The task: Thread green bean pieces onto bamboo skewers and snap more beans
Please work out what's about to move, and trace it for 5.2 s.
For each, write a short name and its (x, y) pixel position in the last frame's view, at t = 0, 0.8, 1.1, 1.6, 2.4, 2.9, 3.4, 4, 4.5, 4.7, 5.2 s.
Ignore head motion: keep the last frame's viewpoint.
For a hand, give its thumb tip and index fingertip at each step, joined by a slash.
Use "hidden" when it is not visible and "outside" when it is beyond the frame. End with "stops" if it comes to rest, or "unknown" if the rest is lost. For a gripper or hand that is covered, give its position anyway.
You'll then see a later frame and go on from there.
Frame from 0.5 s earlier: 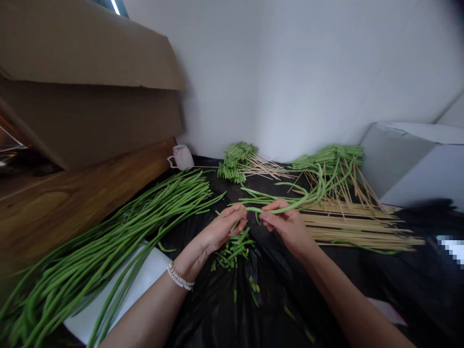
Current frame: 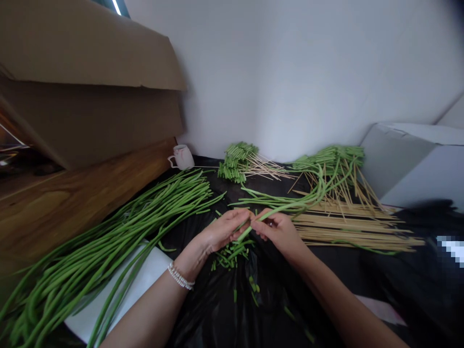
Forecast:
long green bean: (274, 212) (280, 205) (282, 215) (288, 208) (273, 221) (272, 211) (277, 215) (271, 216) (262, 213) (260, 213) (252, 226)
handful of green bean pieces: hidden hidden (224, 204) (239, 218) (239, 212) (241, 220) (230, 210) (238, 215) stops
left hand: (250, 211)/(253, 222) (252, 219)/(246, 224) (224, 191)/(223, 197) (257, 224)/(251, 229) (251, 210)/(248, 220) (258, 223)/(257, 234) (235, 197)/(234, 205) (254, 223)/(250, 223) (256, 222)/(253, 227) (253, 217)/(252, 222) (255, 214)/(249, 222)
right hand: (251, 224)/(254, 225) (268, 209)/(268, 208) (250, 226)/(252, 225) (260, 213)/(260, 215) (252, 223)/(254, 225) (260, 212)/(262, 217) (261, 211)/(262, 215) (258, 218)/(259, 218) (264, 210)/(263, 212) (263, 211)/(263, 213) (248, 228)/(249, 229)

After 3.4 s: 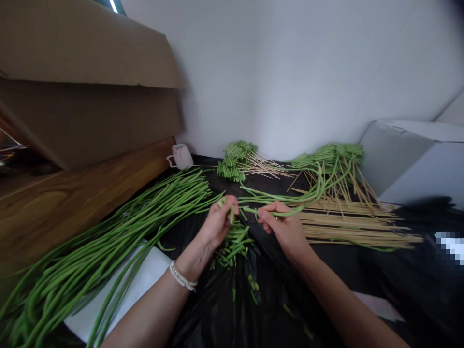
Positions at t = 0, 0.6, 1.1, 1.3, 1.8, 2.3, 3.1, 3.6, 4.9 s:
long green bean: (276, 214) (269, 214) (261, 212) (259, 212) (250, 225) (249, 216) hidden hidden hidden
long green bean: hidden hidden hidden hidden hidden hidden hidden (289, 209) (267, 188)
handful of green bean pieces: (228, 210) (236, 215) (237, 218) (235, 216) (236, 215) (230, 209) (229, 217) (218, 211) (241, 222)
left hand: (234, 196)/(232, 204) (253, 222)/(249, 222) (255, 221)/(252, 226) (251, 216)/(250, 221) (253, 213)/(248, 221) (246, 209)/(239, 213) (241, 206)/(240, 213) (234, 202)/(226, 208) (256, 232)/(259, 235)
right hand: (259, 210)/(261, 214) (256, 217)/(257, 217) (262, 209)/(261, 211) (262, 210)/(261, 211) (246, 227)/(248, 228) (256, 221)/(250, 216) (253, 218)/(249, 232) (285, 213)/(283, 213) (263, 208)/(256, 205)

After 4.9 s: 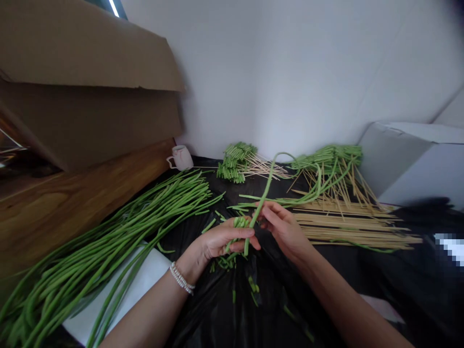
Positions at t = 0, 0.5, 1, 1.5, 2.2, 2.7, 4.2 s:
long green bean: (267, 189) (278, 196) (281, 216) (281, 209) (283, 206) (282, 210) (280, 209)
handful of green bean pieces: (241, 223) (237, 223) (227, 214) (239, 221) (232, 219) (227, 219) (223, 215)
left hand: (256, 233)/(259, 236) (254, 232)/(252, 234) (240, 205)/(237, 211) (254, 223)/(252, 228) (248, 215)/(245, 220) (232, 198)/(227, 208) (240, 223)/(237, 223)
right hand: (262, 209)/(255, 206) (265, 208)/(260, 207) (254, 218)/(252, 214) (253, 219)/(253, 223) (265, 209)/(261, 205) (265, 211)/(257, 212) (264, 211)/(260, 215)

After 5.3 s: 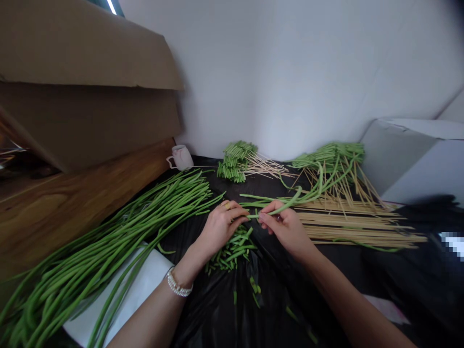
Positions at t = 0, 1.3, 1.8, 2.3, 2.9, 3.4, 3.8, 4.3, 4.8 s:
long green bean: (283, 207) (284, 201) (274, 201) (269, 207) (281, 213) (277, 213) (283, 205) (320, 211) (276, 215)
left hand: (247, 218)/(250, 216) (245, 232)/(246, 239) (254, 231)/(251, 232) (256, 237)/(257, 239) (234, 202)/(234, 205) (250, 219)/(250, 229) (252, 223)/(247, 226) (236, 203)/(235, 206) (251, 217)/(252, 223)
right hand: (258, 214)/(262, 216) (280, 197)/(280, 208) (263, 209)/(266, 218) (268, 206)/(267, 212) (248, 226)/(249, 225) (252, 226)/(252, 227) (271, 205)/(271, 208) (250, 223)/(251, 222) (252, 224)/(254, 226)

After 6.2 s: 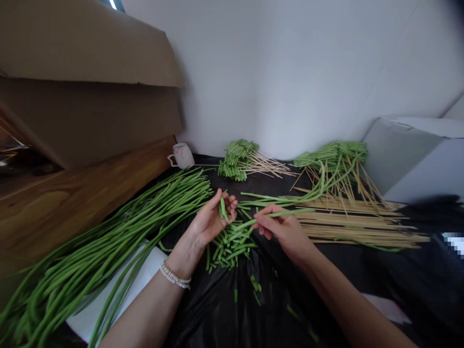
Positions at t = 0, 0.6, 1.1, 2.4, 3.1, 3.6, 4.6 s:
long green bean: (281, 214) (286, 203) (283, 215) (288, 208) (270, 208) (271, 210) (261, 219)
handful of green bean pieces: (223, 209) (237, 219) (237, 212) (235, 214) (235, 218) (234, 216) (239, 223)
left hand: (226, 190)/(227, 197) (256, 227)/(251, 230) (242, 207)/(241, 209) (253, 216)/(249, 218) (255, 226)/(253, 225) (253, 218)/(249, 221) (257, 229)/(254, 233)
right hand: (256, 216)/(256, 220) (267, 207)/(268, 210) (256, 218)/(257, 216) (265, 209)/(268, 213) (263, 212)/(264, 213) (262, 213)/(262, 213) (259, 216)/(262, 219)

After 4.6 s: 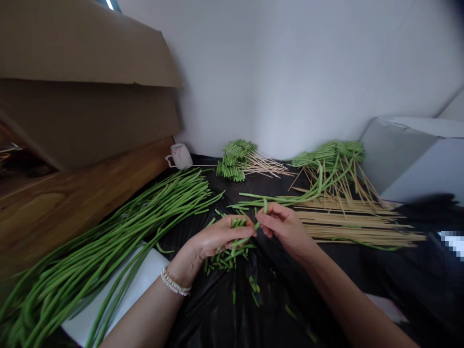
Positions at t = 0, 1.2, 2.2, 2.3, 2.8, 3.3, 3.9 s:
small bunch of long green beans: (299, 198) (299, 198) (299, 198) (296, 200) (292, 202) (288, 200) (285, 205)
handful of green bean pieces: (238, 224) (232, 219) (227, 218) (231, 221) hidden hidden hidden
left hand: (255, 230)/(252, 234) (251, 220)/(252, 222) (239, 218)/(236, 223) (241, 225)/(238, 225) (237, 213)/(238, 215) (245, 217)/(248, 221) (226, 208)/(225, 216)
right hand: (257, 218)/(260, 220) (257, 225)/(252, 220) (275, 207)/(275, 202) (282, 204)/(280, 194) (289, 206)/(283, 204) (285, 205)/(275, 195) (274, 208)/(267, 202)

